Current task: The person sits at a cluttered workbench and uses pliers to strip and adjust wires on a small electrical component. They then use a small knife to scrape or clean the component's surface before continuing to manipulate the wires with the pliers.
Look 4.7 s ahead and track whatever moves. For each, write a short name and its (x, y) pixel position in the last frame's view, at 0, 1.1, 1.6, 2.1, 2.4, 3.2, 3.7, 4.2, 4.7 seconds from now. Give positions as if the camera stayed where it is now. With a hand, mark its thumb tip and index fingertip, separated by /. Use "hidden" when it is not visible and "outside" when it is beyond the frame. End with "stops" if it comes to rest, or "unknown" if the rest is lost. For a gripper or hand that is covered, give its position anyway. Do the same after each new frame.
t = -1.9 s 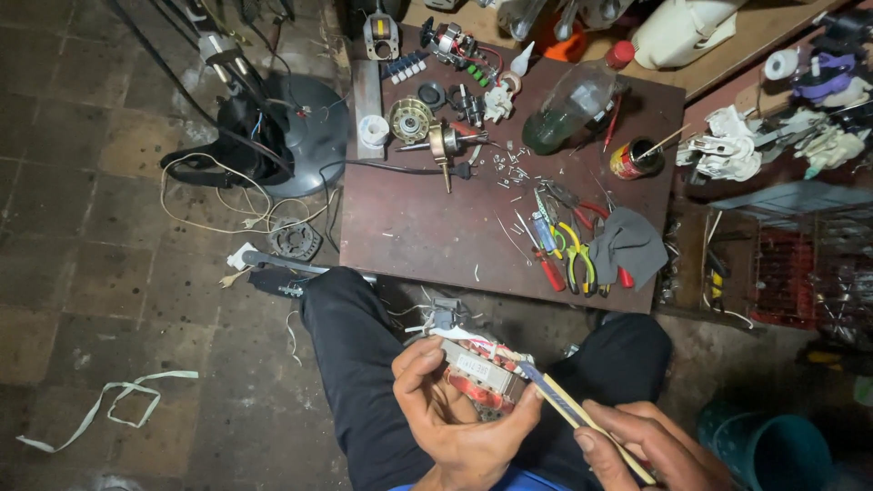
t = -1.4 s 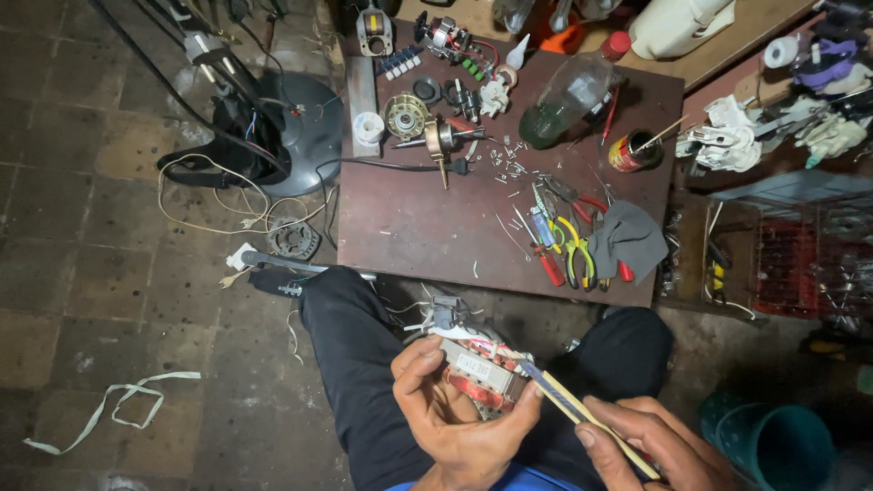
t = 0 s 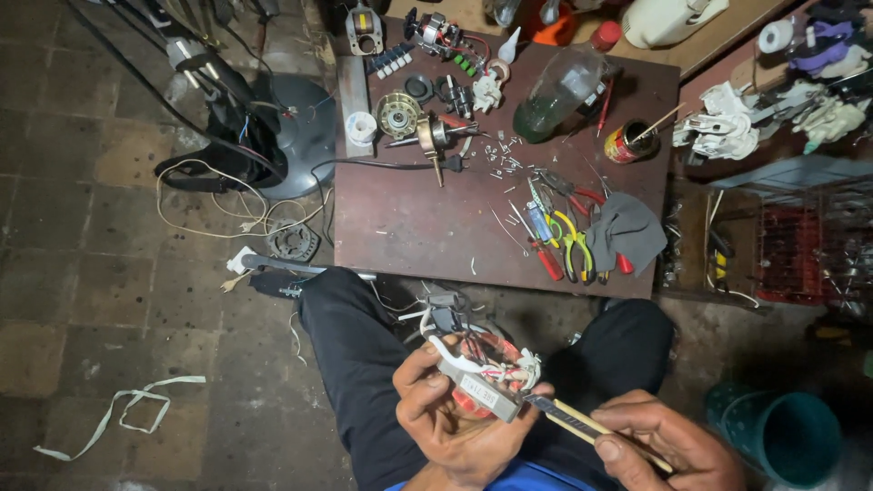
small motor stator with copper windings and wires: (484, 381) (498, 385) (513, 393) (522, 385) (512, 379) (459, 358) (473, 373) (486, 375) (490, 378)
pale yellow utility knife: (597, 434) (608, 410) (607, 343) (656, 453) (657, 318) (486, 236) stops
yellow-handled needle-nose pliers: (551, 218) (551, 218) (551, 218) (551, 218) (551, 218) (547, 217) (598, 266) (573, 409) (575, 420)
left hand: (547, 393)/(444, 380) (541, 385)/(464, 408) (550, 392)/(483, 414) (567, 407)/(485, 387) (565, 396)/(470, 372) (512, 363)/(414, 357) (526, 364)/(431, 394) (528, 378)/(443, 389) (525, 382)/(449, 392)
right hand: (606, 446)/(589, 419) (621, 424)/(613, 416) (570, 390)/(579, 381) (580, 400)/(616, 398) (610, 315)/(626, 301) (582, 226)/(566, 218) (641, 247)/(613, 263) (569, 415)/(536, 401) (577, 433)/(571, 442)

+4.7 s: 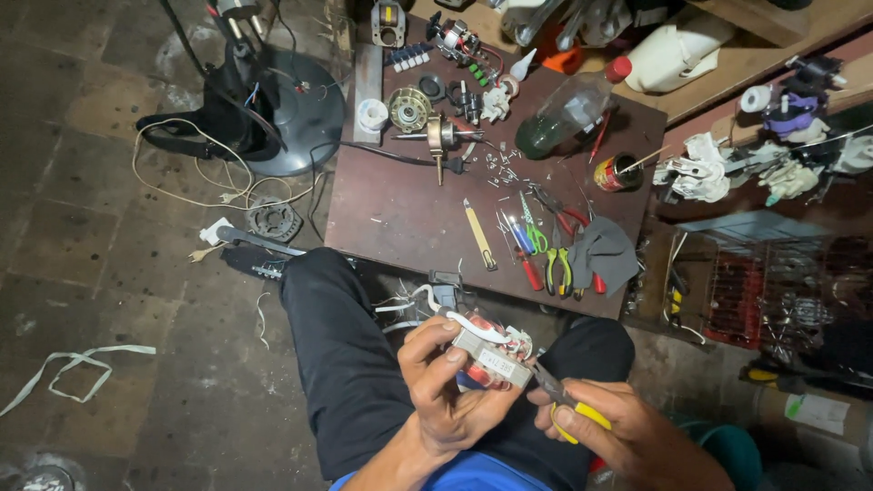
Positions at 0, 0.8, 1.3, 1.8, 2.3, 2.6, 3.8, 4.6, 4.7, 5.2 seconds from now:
small motor stator with copper windings and wires: (491, 355) (503, 358) (504, 359) (507, 360) (509, 359) (510, 360) (512, 360) (515, 361) stops
yellow-handled needle-nose pliers: (565, 402) (583, 404) (584, 403) (585, 401) (589, 403) (590, 404) (591, 404) (599, 411) stops
left hand: (520, 364)/(456, 360) (531, 375)/(469, 361) (532, 369)/(474, 360) (536, 374)/(478, 357) (538, 374)/(480, 357) (540, 373)/(482, 358) (541, 372)/(484, 356) (538, 382)/(486, 365) (540, 375)/(483, 366) (544, 376)/(488, 365)
right hand: (560, 419)/(549, 430) (567, 417)/(552, 435) (565, 418)/(556, 427) (570, 418)/(563, 432) (570, 418)/(546, 401) (569, 418)/(547, 388) (570, 421)/(553, 399) (577, 428)/(554, 403) (574, 429)/(549, 400) (581, 425)/(573, 440)

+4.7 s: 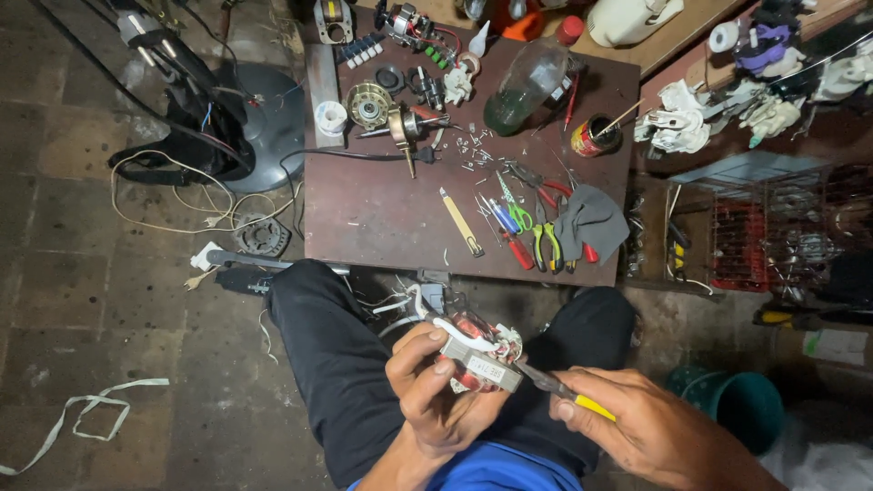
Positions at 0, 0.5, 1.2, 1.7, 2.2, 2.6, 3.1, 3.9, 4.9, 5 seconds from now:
small motor stator with copper windings and wires: (482, 357) (486, 358) (488, 357) (485, 355) (482, 354) (487, 349) (493, 346) (486, 348) (499, 352) (499, 352)
yellow-handled needle-nose pliers: (570, 396) (569, 394) (577, 395) (577, 395) (567, 378) (567, 405) (581, 394) (576, 391) (587, 394) (587, 394)
left hand: (513, 366)/(445, 369) (517, 365)/(449, 367) (519, 372)/(451, 368) (528, 370)/(446, 357) (524, 375)/(441, 351) (521, 374)/(445, 336) (532, 387)/(464, 317) (522, 388)/(454, 323) (534, 396)/(466, 326) (534, 398)/(467, 326)
right hand: (558, 413)/(532, 386) (563, 408)/(560, 423) (575, 404)/(556, 420) (577, 411)/(540, 408) (555, 384)/(559, 333) (563, 415)/(539, 427) (576, 413)/(543, 386) (578, 407)/(557, 410) (583, 408)/(593, 438) (583, 410)/(595, 438)

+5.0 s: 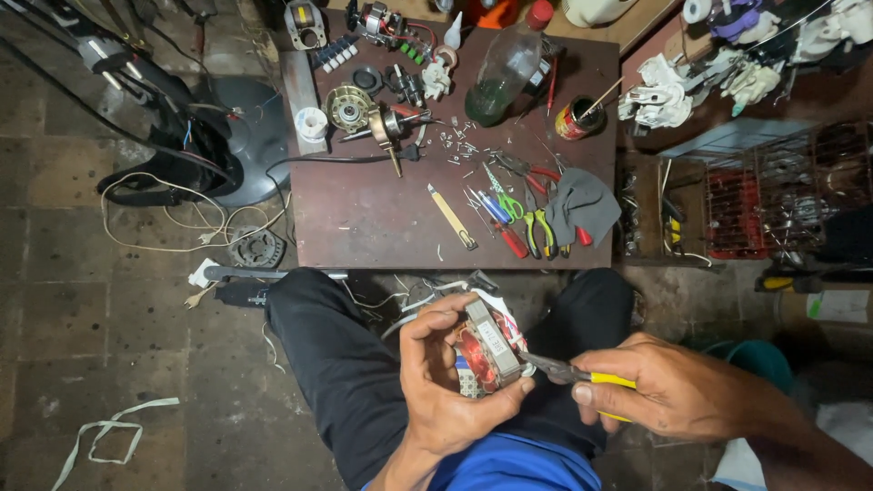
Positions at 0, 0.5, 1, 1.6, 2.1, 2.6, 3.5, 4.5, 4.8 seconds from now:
small motor stator with copper windings and wires: (488, 344) (489, 344) (489, 345) (488, 349) (506, 362) (513, 364) (504, 356) (495, 349) (489, 348)
yellow-handled needle-nose pliers: (581, 378) (583, 378) (581, 386) (576, 396) (588, 355) (586, 354) (579, 338) (569, 334) (564, 335)
left hand: (526, 386)/(455, 321) (527, 385)/(456, 322) (528, 386)/(455, 323) (527, 381)/(450, 337) (538, 393)/(468, 357) (543, 392)/(472, 364) (543, 387)/(464, 349) (532, 386)/(455, 324) (527, 389)/(447, 325)
right hand: (577, 394)/(592, 420) (579, 392)/(602, 422) (582, 404)/(580, 429) (573, 408)/(545, 415) (549, 376)/(545, 357) (551, 371)/(552, 362) (543, 362)/(545, 360) (547, 347)/(529, 348) (542, 353)/(526, 351)

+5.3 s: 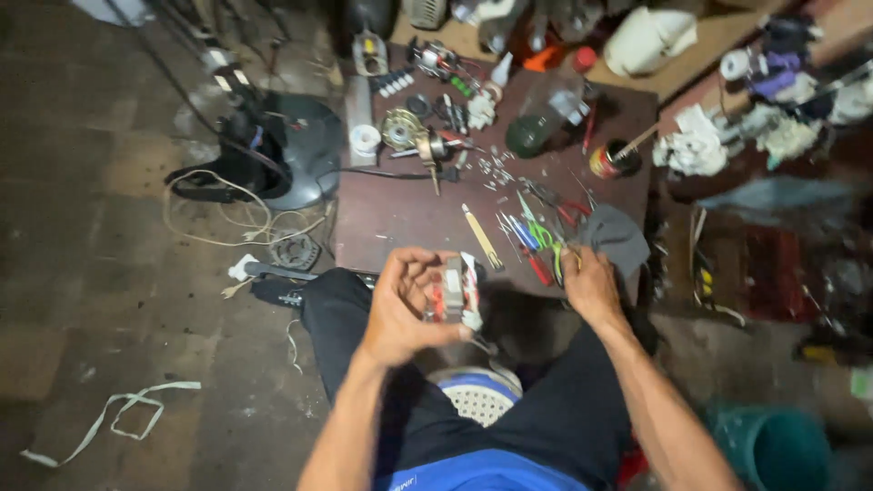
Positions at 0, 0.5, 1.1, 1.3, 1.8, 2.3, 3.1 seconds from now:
small motor stator with copper windings and wires: (454, 292) (407, 246) (411, 245) (413, 240) (417, 231) (409, 233) (417, 220)
left hand: (463, 338)/(431, 263) (396, 273)/(407, 211) (401, 259)/(430, 210) (402, 256)/(431, 210) (406, 254)/(428, 201) (414, 250)/(395, 201) (412, 232)/(426, 191)
right hand: (567, 252)/(572, 248) (491, 248)/(507, 214) (425, 268)/(421, 218) (418, 269)/(417, 215) (405, 268)/(433, 204) (406, 273)/(448, 216) (401, 233)/(430, 207)

